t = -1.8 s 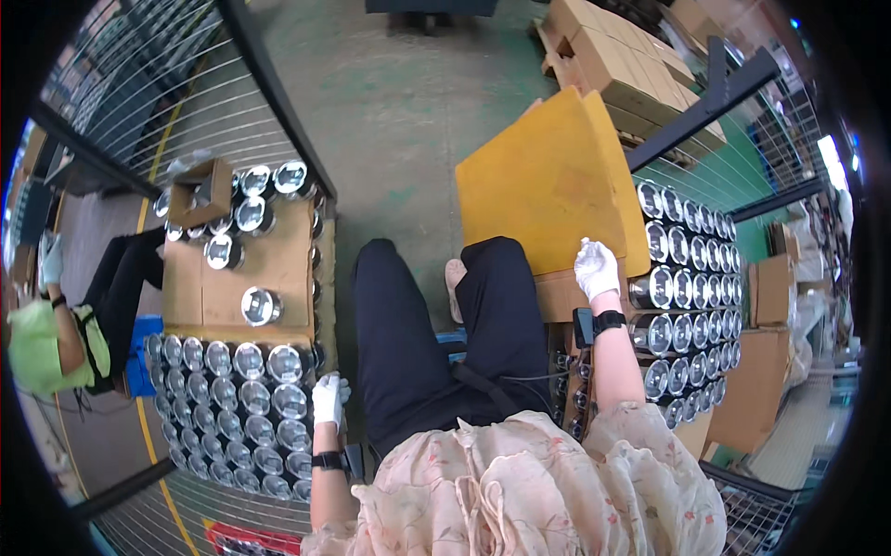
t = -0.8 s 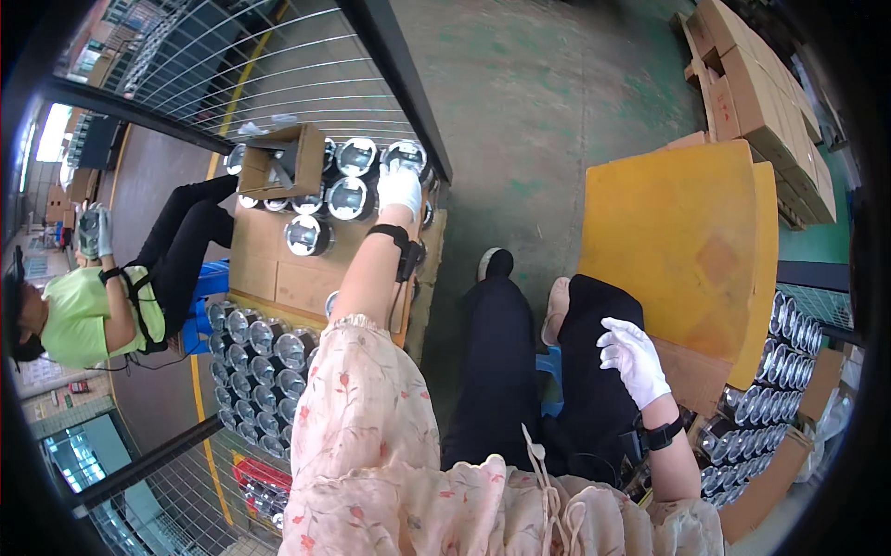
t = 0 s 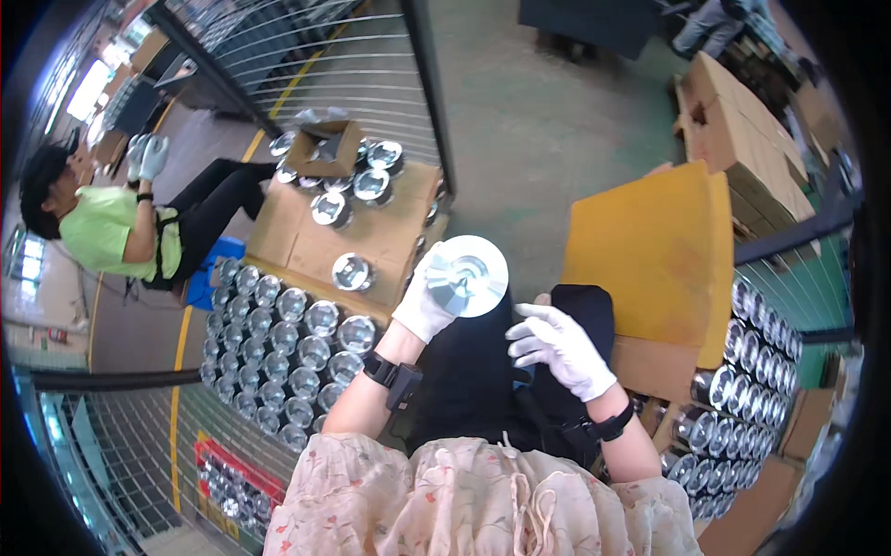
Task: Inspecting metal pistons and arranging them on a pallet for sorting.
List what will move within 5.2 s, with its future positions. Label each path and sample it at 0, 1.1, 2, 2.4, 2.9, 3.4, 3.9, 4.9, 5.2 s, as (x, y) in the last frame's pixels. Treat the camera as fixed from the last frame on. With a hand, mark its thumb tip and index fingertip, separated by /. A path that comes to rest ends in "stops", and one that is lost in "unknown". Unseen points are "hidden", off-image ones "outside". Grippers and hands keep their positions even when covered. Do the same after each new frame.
metal piston: (466, 275) (574, 327) (585, 313) (603, 411) (601, 526) (659, 545) (695, 541) (736, 495) (734, 493)
left hand: (439, 248)/(465, 250) (545, 297)/(570, 289) (570, 361)/(573, 265) (564, 412)/(588, 353) (575, 431)/(592, 399) (567, 419)/(580, 399) (627, 523)/(648, 522) (626, 517)/(644, 517) unknown
right hand: (535, 321)/(519, 310) (586, 356)/(620, 309) (624, 293)/(583, 268) (595, 428)/(598, 409) (603, 516)/(592, 514) (668, 541)/(664, 541) (698, 538)/(698, 543) (733, 482)/(728, 487) (730, 483)/(728, 486)

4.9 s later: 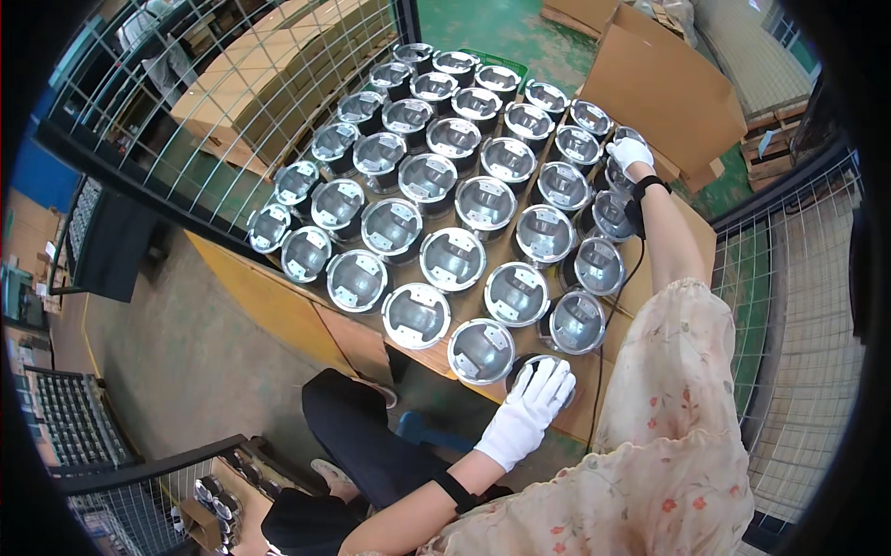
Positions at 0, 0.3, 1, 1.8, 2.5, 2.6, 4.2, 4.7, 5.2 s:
metal piston: hidden hidden hidden hidden hidden hidden (339, 532) (290, 536) (242, 532)
right hand: (606, 146)/(615, 149) (607, 150)/(613, 149) (574, 303)/(577, 298) (575, 264)/(582, 264) (595, 209)/(599, 211) (593, 209)/(597, 211) (327, 509)/(320, 507) (318, 513)/(310, 509) (297, 549)/(301, 547)

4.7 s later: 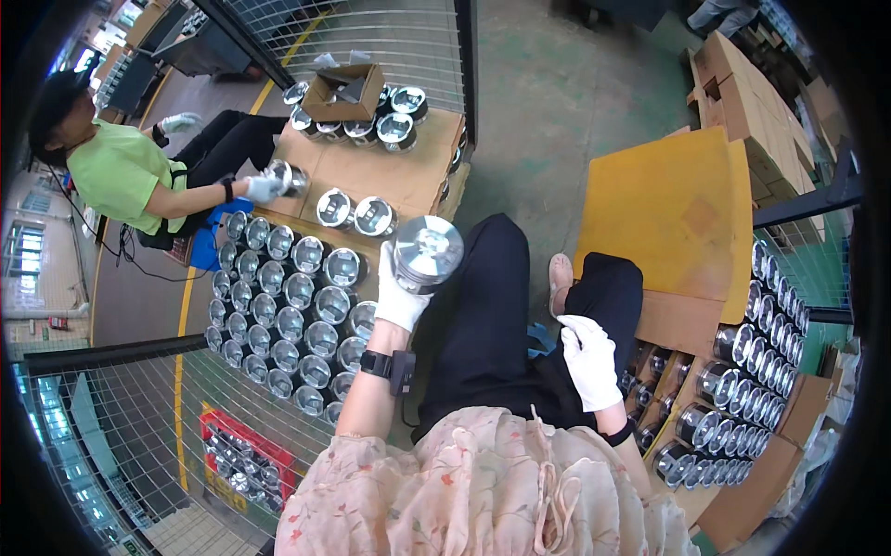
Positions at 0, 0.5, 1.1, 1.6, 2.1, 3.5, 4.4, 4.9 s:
metal piston: (427, 252) (588, 267) (440, 256) (381, 271) (522, 265) (649, 316) (689, 320) (658, 325)
left hand: (389, 244)/(418, 236) (509, 191)/(555, 211) (400, 236)/(426, 225) (382, 255)/(391, 242) (448, 202)/(476, 194) (566, 212)/(598, 232) (609, 245)/(608, 238) (572, 245)/(608, 254)
right hand: (568, 331)/(565, 319) (547, 331)/(518, 319) (468, 326)/(454, 302) (544, 217)/(534, 198) (607, 235)/(595, 247) (631, 327)/(621, 284) (621, 321)/(609, 276) (615, 330)/(643, 282)

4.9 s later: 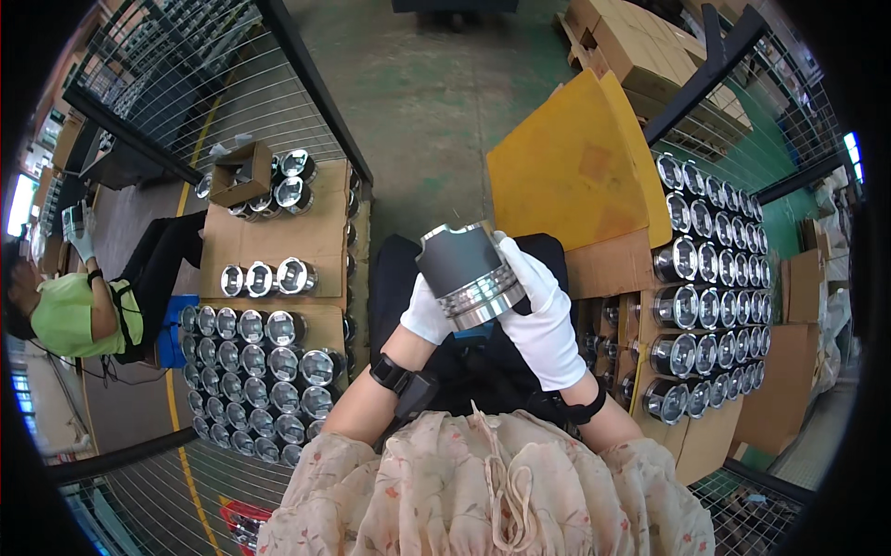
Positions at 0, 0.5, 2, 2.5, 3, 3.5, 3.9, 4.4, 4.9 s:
metal piston: (471, 274) (539, 309) (659, 434) hidden hidden hidden (658, 446) stops
metal piston: (295, 277) (295, 277) (295, 277) (295, 277) (300, 279) (315, 288) (370, 302) (547, 385) (699, 454)
metal piston: (260, 279) (260, 279) (260, 279) (260, 279) (263, 281) (278, 286) (335, 251) (583, 308) (623, 338)
left hand: (443, 237)/(484, 231) (533, 347)/(509, 249) (331, 278)/(333, 282) (310, 288)/(302, 289) (301, 281)/(284, 278) (301, 286)/(294, 288) (348, 278)/(343, 274) (545, 351)/(540, 329) (604, 306)/(595, 303)
right hand: (510, 299)/(509, 243) (570, 256)/(529, 236) (651, 443)/(651, 445) (604, 308)/(606, 304) (576, 330)/(580, 332) (557, 326)/(560, 326) (466, 328)/(469, 319) (554, 384)/(558, 371) (689, 474)/(688, 468)

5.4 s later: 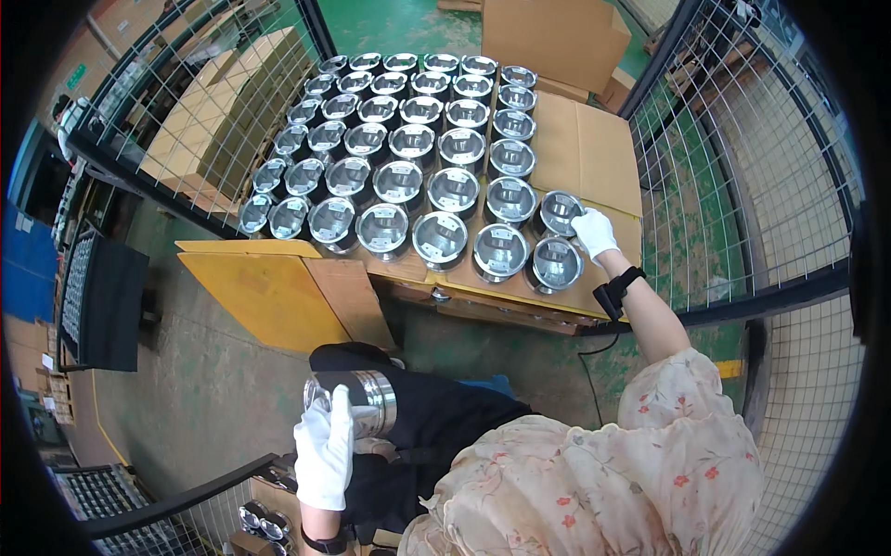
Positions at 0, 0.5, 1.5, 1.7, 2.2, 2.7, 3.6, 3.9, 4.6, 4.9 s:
metal piston: (354, 403) (450, 328) (556, 172) (556, 169) hidden hidden (559, 174) stops
metal piston: outside outside outside outside outside (348, 514) (353, 509) (443, 320) (567, 136) (552, 141)
metal piston: outside outside outside outside outside (347, 540) (280, 482) (342, 417) (291, 474) (323, 393)
left hand: (343, 412)/(337, 391) (500, 364)/(473, 357) (244, 518)/(240, 511) (284, 543)/(279, 538) (363, 535)/(365, 539) (344, 525)/(345, 531) (330, 496)/(319, 491) (309, 416)/(329, 426) (258, 479)/(286, 485) (302, 395)/(317, 405)
right hand: (573, 217)/(575, 221) (465, 325)/(473, 332) (570, 170)/(565, 171) (561, 168)/(548, 163) (461, 151)/(452, 141) (415, 212)/(406, 201) (338, 489)/(338, 478) (464, 307)/(461, 299) (565, 148)/(568, 151) (559, 135)/(572, 139)

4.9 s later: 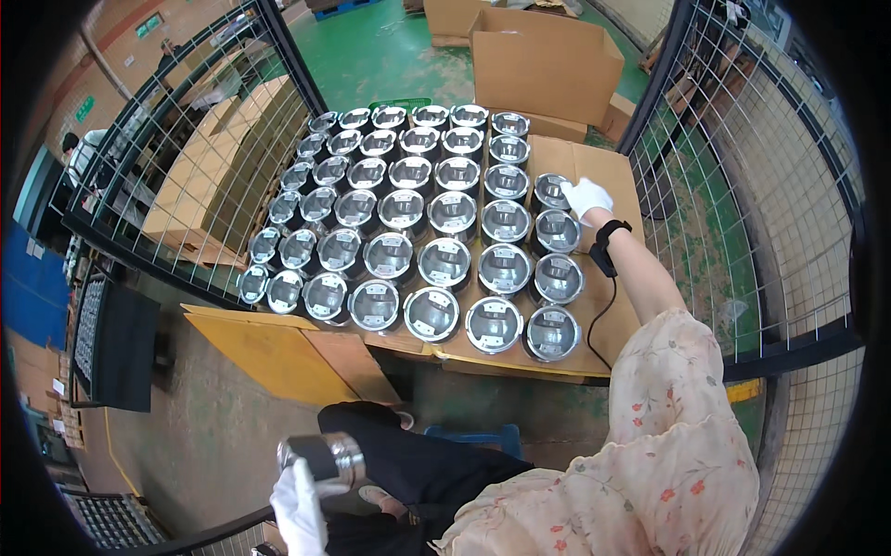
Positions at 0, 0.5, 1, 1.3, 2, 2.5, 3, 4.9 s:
metal piston: (323, 463) (421, 415) (542, 135) (564, 149) (558, 158) (556, 156) (556, 156) hidden
left hand: (301, 470)/(317, 476) (468, 436)/(446, 436) (264, 510)/(254, 500) outside outside outside outside outside
right hand: (560, 184)/(574, 185) (440, 414)/(448, 415) (566, 140)/(563, 130) (576, 149)/(574, 146) (568, 161)/(579, 170) (573, 232)/(572, 232) (575, 231)/(576, 229) (365, 502)/(341, 492)

